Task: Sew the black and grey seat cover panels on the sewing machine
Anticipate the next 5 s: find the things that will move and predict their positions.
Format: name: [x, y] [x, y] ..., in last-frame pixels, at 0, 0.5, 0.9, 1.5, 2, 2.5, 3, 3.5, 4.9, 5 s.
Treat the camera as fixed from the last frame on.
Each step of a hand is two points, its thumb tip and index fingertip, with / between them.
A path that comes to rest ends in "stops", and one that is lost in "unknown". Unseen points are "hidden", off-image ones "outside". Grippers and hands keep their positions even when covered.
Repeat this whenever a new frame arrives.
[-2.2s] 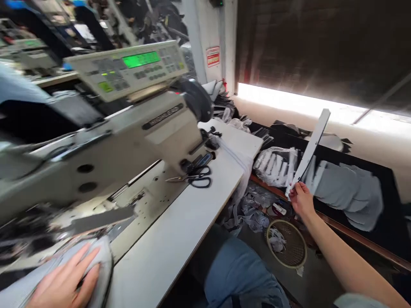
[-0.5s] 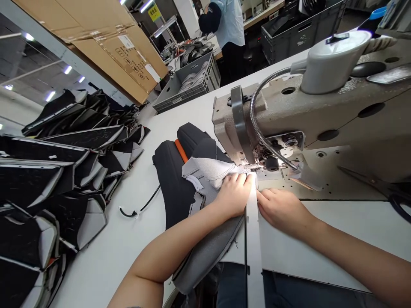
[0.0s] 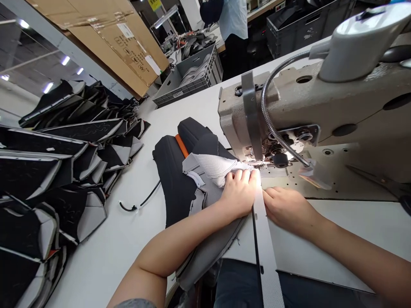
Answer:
black seat cover with orange stripe: [196, 180] [195, 180] [196, 179] [194, 175] [194, 177] [195, 175] [194, 170] [190, 179] [199, 169] [198, 168]
long white strip with black edge: [265, 244] [269, 243] [265, 239] [213, 236] [253, 238] [214, 195] [207, 192] [235, 233] [256, 182] [256, 180]
left hand: [254, 184]/[254, 173] [257, 191]/[255, 170] [255, 185]/[255, 171] [241, 191]/[251, 179] [249, 191]/[254, 177] [243, 185]/[252, 181] [238, 187]/[249, 185] [253, 210]/[254, 190] [257, 208]/[256, 188] [255, 203]/[255, 186]
right hand: [270, 201]/[269, 206] [273, 202]/[271, 208] [274, 202]/[271, 209] [262, 195]/[257, 183] [271, 210]/[267, 216] [213, 260]/[202, 241] [206, 252]/[199, 234] [215, 258]/[212, 260] [263, 227]/[254, 215] [268, 221]/[258, 215]

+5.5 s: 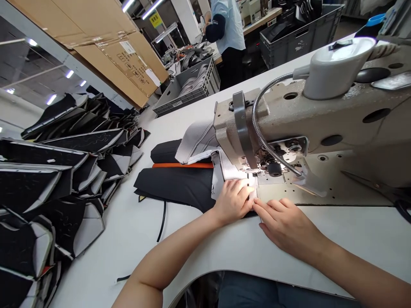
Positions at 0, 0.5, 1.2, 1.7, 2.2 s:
black seat cover with orange stripe: [196, 171] [196, 164] [195, 148] [193, 150] [195, 147]
left hand: [253, 196]/[253, 189] [252, 188]/[253, 188] [247, 173]/[248, 173] [240, 178]/[243, 172] [202, 168]/[204, 157]
right hand: [264, 217]/[258, 211] [262, 208]/[255, 197] [262, 203]/[254, 194] [262, 204]/[254, 196] [263, 206]/[255, 198]

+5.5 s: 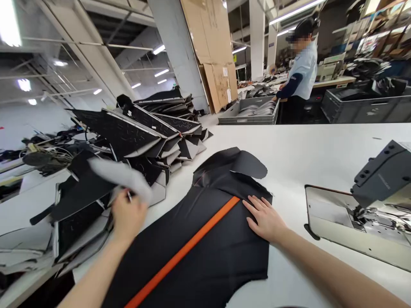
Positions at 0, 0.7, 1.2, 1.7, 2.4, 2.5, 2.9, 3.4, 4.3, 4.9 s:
black seat cover with orange stripe: [196, 235] [281, 267] [281, 269] [281, 259] [287, 250] [288, 251] [297, 252] [300, 254] [301, 254] [307, 276]
curved grey fabric panel: [122, 177] [305, 216] [312, 236] [314, 255] [335, 268] [345, 274] [364, 282] [369, 285] [375, 290] [360, 258]
left hand: [161, 205]/[167, 198] [316, 226]/[310, 230] [294, 233]/[287, 223] [324, 237]/[322, 214] [347, 223]/[345, 219] [350, 224]/[349, 221] [355, 225]/[353, 229] [360, 225]/[358, 228] [361, 225]/[360, 228] [389, 263]/[371, 239]
right hand: [250, 220]/[244, 204] [331, 240]/[311, 228] [344, 213]/[344, 222] [360, 249]/[339, 234] [371, 279]/[360, 271] [381, 279]/[367, 277] [406, 286]/[374, 276] [409, 286]/[379, 276] outside/[380, 281] outside/[385, 289]

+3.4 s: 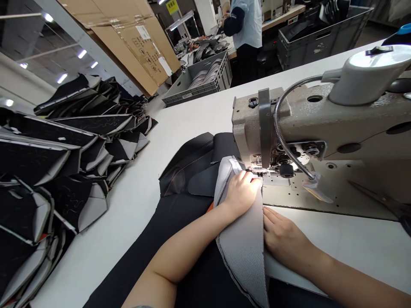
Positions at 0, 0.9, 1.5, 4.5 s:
black seat cover with orange stripe: [193, 229] [192, 229] [191, 247] [210, 174]
curved grey fabric panel: [244, 233] [246, 235] [241, 214] [242, 197]
left hand: [255, 183]/[256, 185] [255, 182]/[257, 184] [257, 212]/[257, 194] [254, 185]/[257, 185]
right hand: [264, 226]/[251, 224] [264, 230]/[250, 228] [263, 241]/[253, 232] outside

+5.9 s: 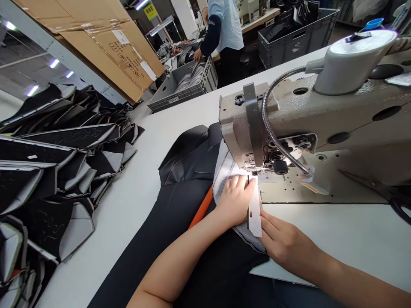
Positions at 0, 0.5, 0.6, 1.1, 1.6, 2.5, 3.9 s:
black seat cover with orange stripe: [189, 227] [190, 219] [191, 217] [189, 224] [186, 229] [188, 223] [188, 198]
curved grey fabric panel: [236, 195] [233, 178] [233, 176] [234, 172] [233, 176] [231, 173] [227, 144]
short white strip with black edge: [254, 208] [256, 196] [257, 193] [255, 185] [255, 186] [253, 183] hidden
left hand: [257, 198]/[254, 181] [249, 205]/[251, 180] [250, 201]/[251, 179] [247, 208]/[253, 189] [243, 208]/[242, 214] [245, 207]/[248, 206] [250, 179]/[251, 179]
right hand: [266, 230]/[253, 227] [272, 221]/[259, 220] [273, 217]/[259, 215] [265, 201]/[261, 206] [266, 206]/[269, 210] [265, 204]/[262, 208] [267, 187]/[256, 177]

